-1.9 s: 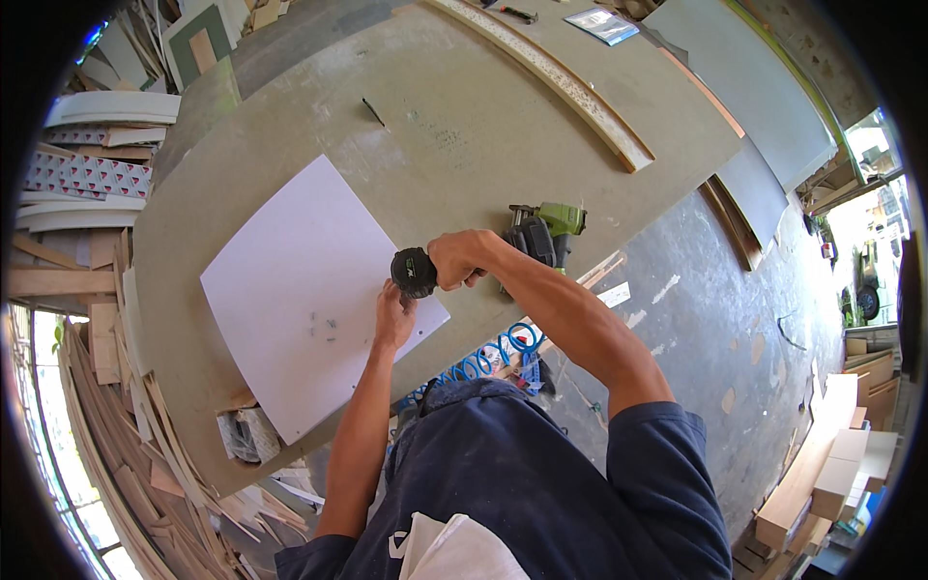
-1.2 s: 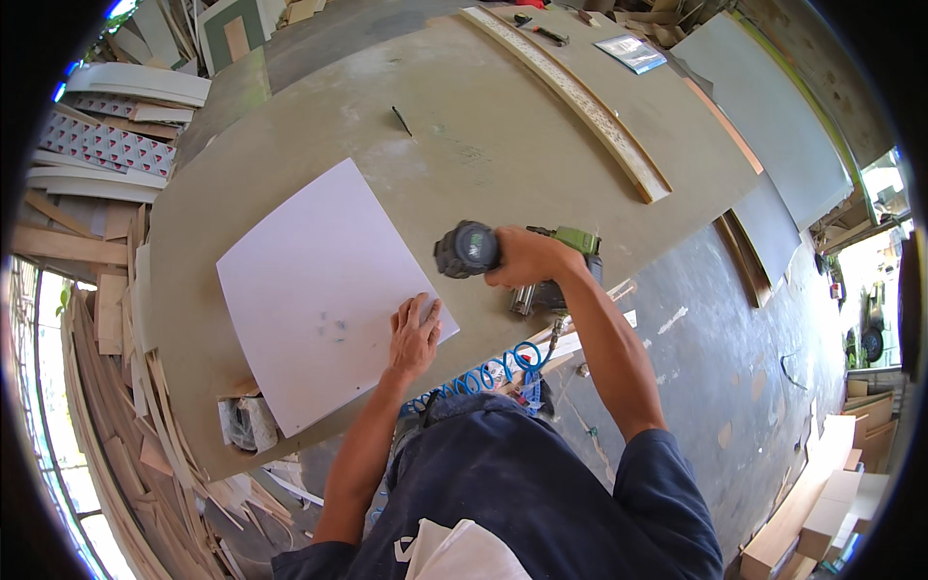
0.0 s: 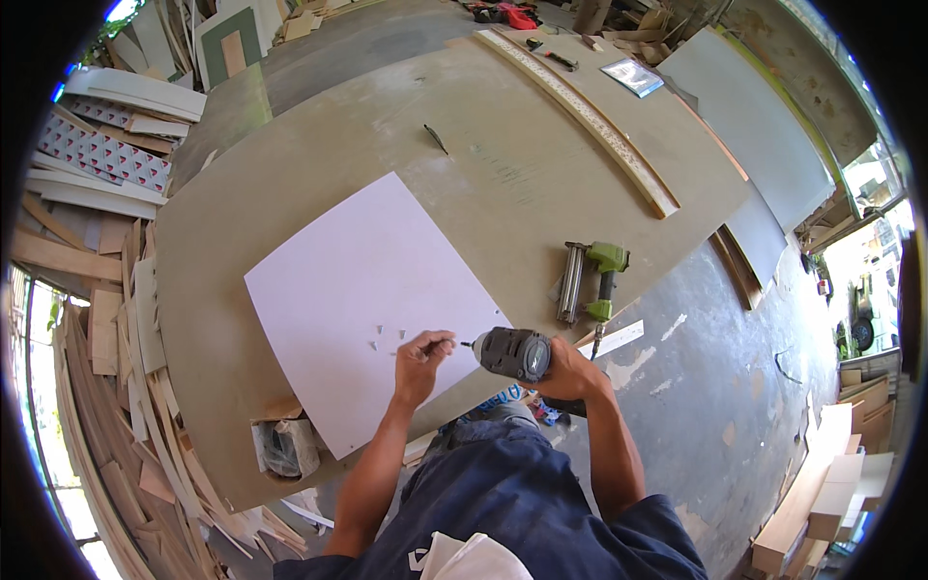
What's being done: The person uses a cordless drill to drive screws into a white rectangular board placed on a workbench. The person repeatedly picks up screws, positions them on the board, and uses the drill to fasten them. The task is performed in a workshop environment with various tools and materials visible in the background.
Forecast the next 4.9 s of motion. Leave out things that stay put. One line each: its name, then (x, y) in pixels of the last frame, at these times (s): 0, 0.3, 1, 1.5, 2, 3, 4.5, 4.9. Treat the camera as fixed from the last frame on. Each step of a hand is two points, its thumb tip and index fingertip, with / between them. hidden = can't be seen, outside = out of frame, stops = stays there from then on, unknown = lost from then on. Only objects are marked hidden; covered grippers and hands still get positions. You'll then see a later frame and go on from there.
black cordless drill: (512, 352) (515, 372) (450, 220) (436, 216) (437, 219) (436, 219) (436, 223) (451, 228)
small metal screw: (451, 344) (462, 362) (431, 247) (428, 245) (430, 249) hidden hidden hidden
left hand: (446, 344)/(449, 338) (453, 365)/(460, 359) (437, 254)/(439, 251) (431, 250)/(434, 248) stops
right hand: (526, 384)/(526, 362) (525, 402)/(522, 375) (480, 247)/(483, 244) (467, 239)/(472, 235) (470, 240)/(473, 239) (474, 237)/(473, 239) (471, 241)/(472, 241) (480, 248)/(485, 244)

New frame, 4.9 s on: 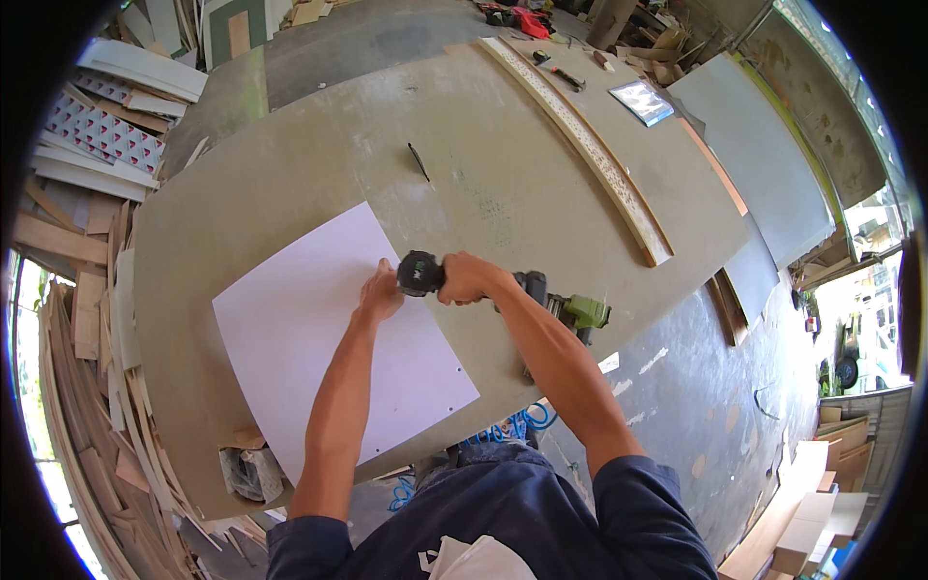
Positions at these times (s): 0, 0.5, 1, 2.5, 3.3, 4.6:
black cordless drill: (420, 274) (527, 346) (512, 381) (485, 389) (459, 315) (371, 187)
small metal screw: hidden hidden hidden (439, 375) (408, 314) (375, 214)
left hand: (402, 288)/(404, 276) (402, 310)/(395, 289) (355, 378)/(353, 372) (420, 367)/(431, 373) (385, 311)/(385, 298) (444, 329)/(421, 292)
right hand: (449, 299)/(456, 294) (528, 373)/(531, 363) (516, 411)/(514, 388) (501, 416)/(495, 404) (463, 344)/(466, 330) (391, 214)/(395, 211)

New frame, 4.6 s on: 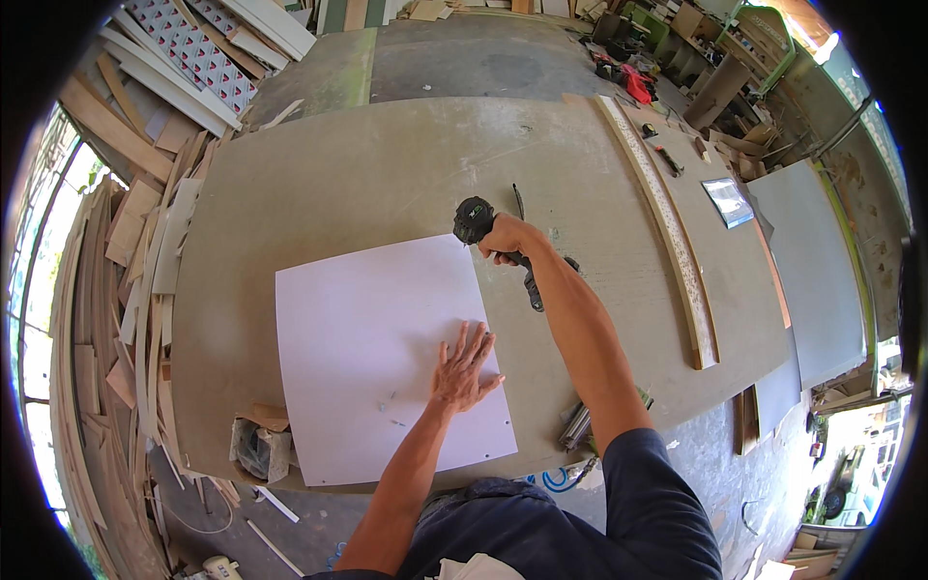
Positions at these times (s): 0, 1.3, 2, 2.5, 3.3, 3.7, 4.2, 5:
black cordless drill: (474, 220) (474, 221) (468, 218) (470, 220) (471, 224) (463, 225) (464, 223) (595, 399)
right hand: (486, 254)/(490, 252) (491, 253)/(493, 252) (493, 249)/(495, 248) (494, 250)/(496, 249) (496, 254)/(498, 253) (494, 253)/(494, 253) (490, 255)/(490, 255) (571, 420)/(578, 415)

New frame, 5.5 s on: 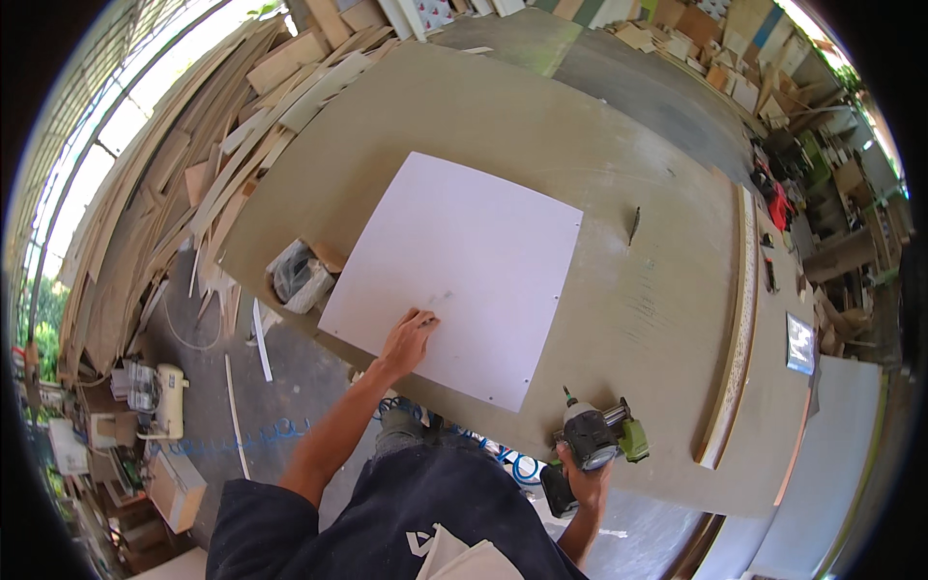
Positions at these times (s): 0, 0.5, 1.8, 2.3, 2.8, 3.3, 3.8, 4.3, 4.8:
black cordless drill: (589, 436) (495, 425) (364, 340) (360, 339) (360, 339) (358, 339) (359, 342) (360, 344) (377, 363)
small metal screw: hidden hidden (307, 314) (307, 310) (283, 291) stops
left hand: (424, 335)/(436, 324) (428, 343)/(431, 342) (351, 333)/(363, 331) (352, 335)/(362, 333) (347, 345)/(343, 337) (344, 345)/(343, 335) (342, 345)/(342, 336) (342, 344)/(341, 335) (346, 324)/(342, 327)
right hand: (559, 450)/(569, 442) (477, 444)/(485, 434) (362, 361)/(365, 349) (354, 359)/(363, 346) (356, 357)/(364, 344) (352, 357)/(361, 343) (358, 357)/(362, 342) (364, 357)/(366, 342) (375, 384)/(380, 366)

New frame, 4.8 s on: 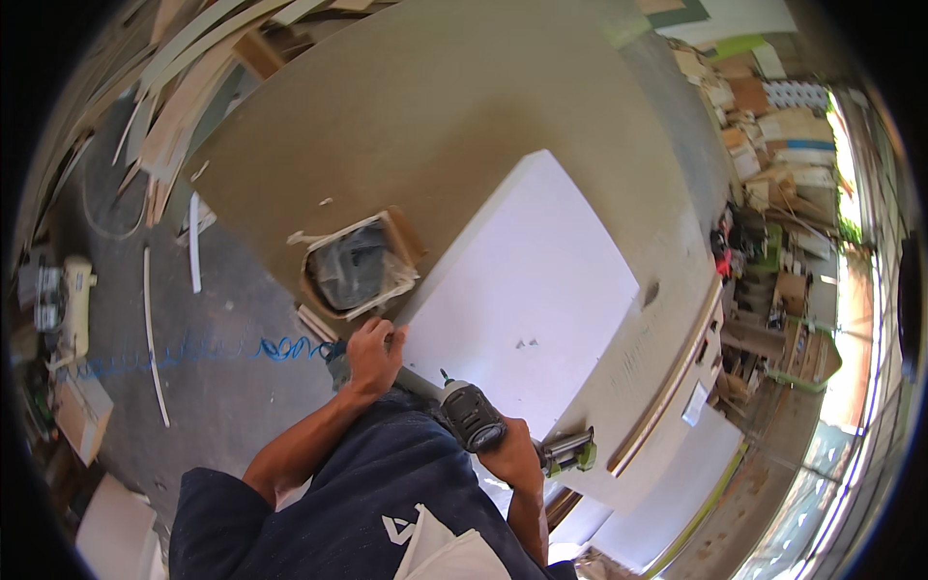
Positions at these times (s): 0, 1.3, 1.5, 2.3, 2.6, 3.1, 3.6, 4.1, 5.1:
black cordless drill: (473, 416) (512, 424) (507, 413) (527, 250) (517, 233) (521, 227) (521, 229) stops
small metal screw: hidden (484, 376) (474, 370) (472, 228) (471, 223) (477, 217) (475, 218) (479, 234) hidden
left hand: (405, 335)/(396, 336) (477, 367)/(483, 370) (469, 360)/(474, 366) (481, 237)/(489, 240) (475, 229)/(483, 231) (477, 222)/(489, 224) (475, 228)/(481, 215) (472, 250)/(466, 229) (470, 249)/(468, 231)
right hand: (477, 443)/(475, 419) (487, 441)/(499, 425) (486, 433)/(497, 417) (512, 291)/(523, 293) (510, 275)/(517, 271) (512, 267)/(521, 265) stops

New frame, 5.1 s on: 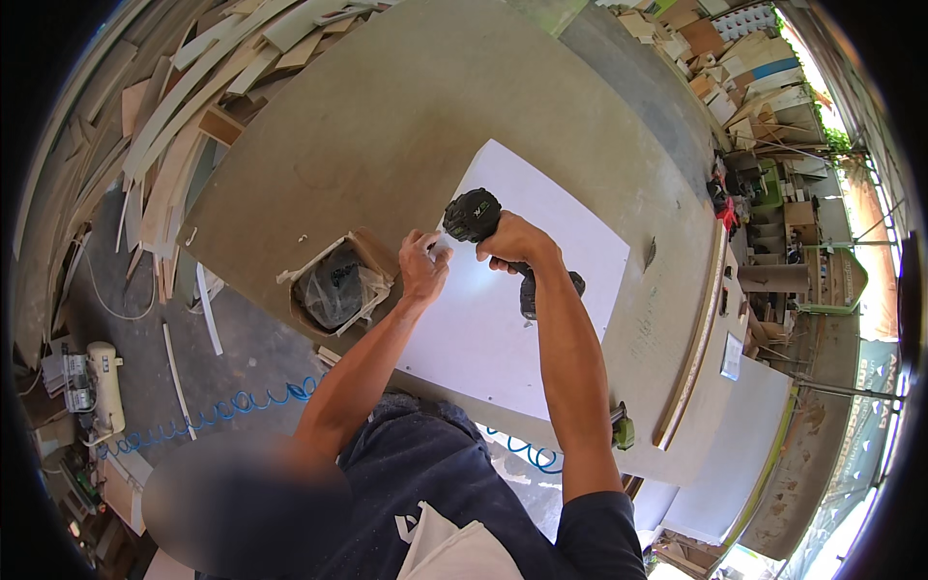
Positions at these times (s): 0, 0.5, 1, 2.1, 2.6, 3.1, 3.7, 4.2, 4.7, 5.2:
black cordless drill: (473, 216) (468, 217) (571, 290) (512, 407) (512, 370) (535, 177) (517, 133) stops
small metal screw: (527, 323) (527, 323) (527, 323) (490, 361) (476, 328) (494, 173) (482, 150) (475, 154) (483, 144) hidden
left hand: (445, 251)/(439, 234) (446, 251)/(440, 232) (449, 255)/(447, 235) (476, 356)/(480, 355) (469, 317)/(469, 321) (497, 178)/(504, 175) (481, 154)/(491, 151) (473, 157)/(480, 157) (470, 154)/(474, 147) (480, 177)/(469, 158)
right hand: (483, 255)/(488, 251) (481, 255)/(488, 252) (549, 318)/(558, 323) (493, 428)/(506, 410) (491, 389)/(500, 370) (520, 212)/(530, 214) (505, 167)/(513, 165) stops

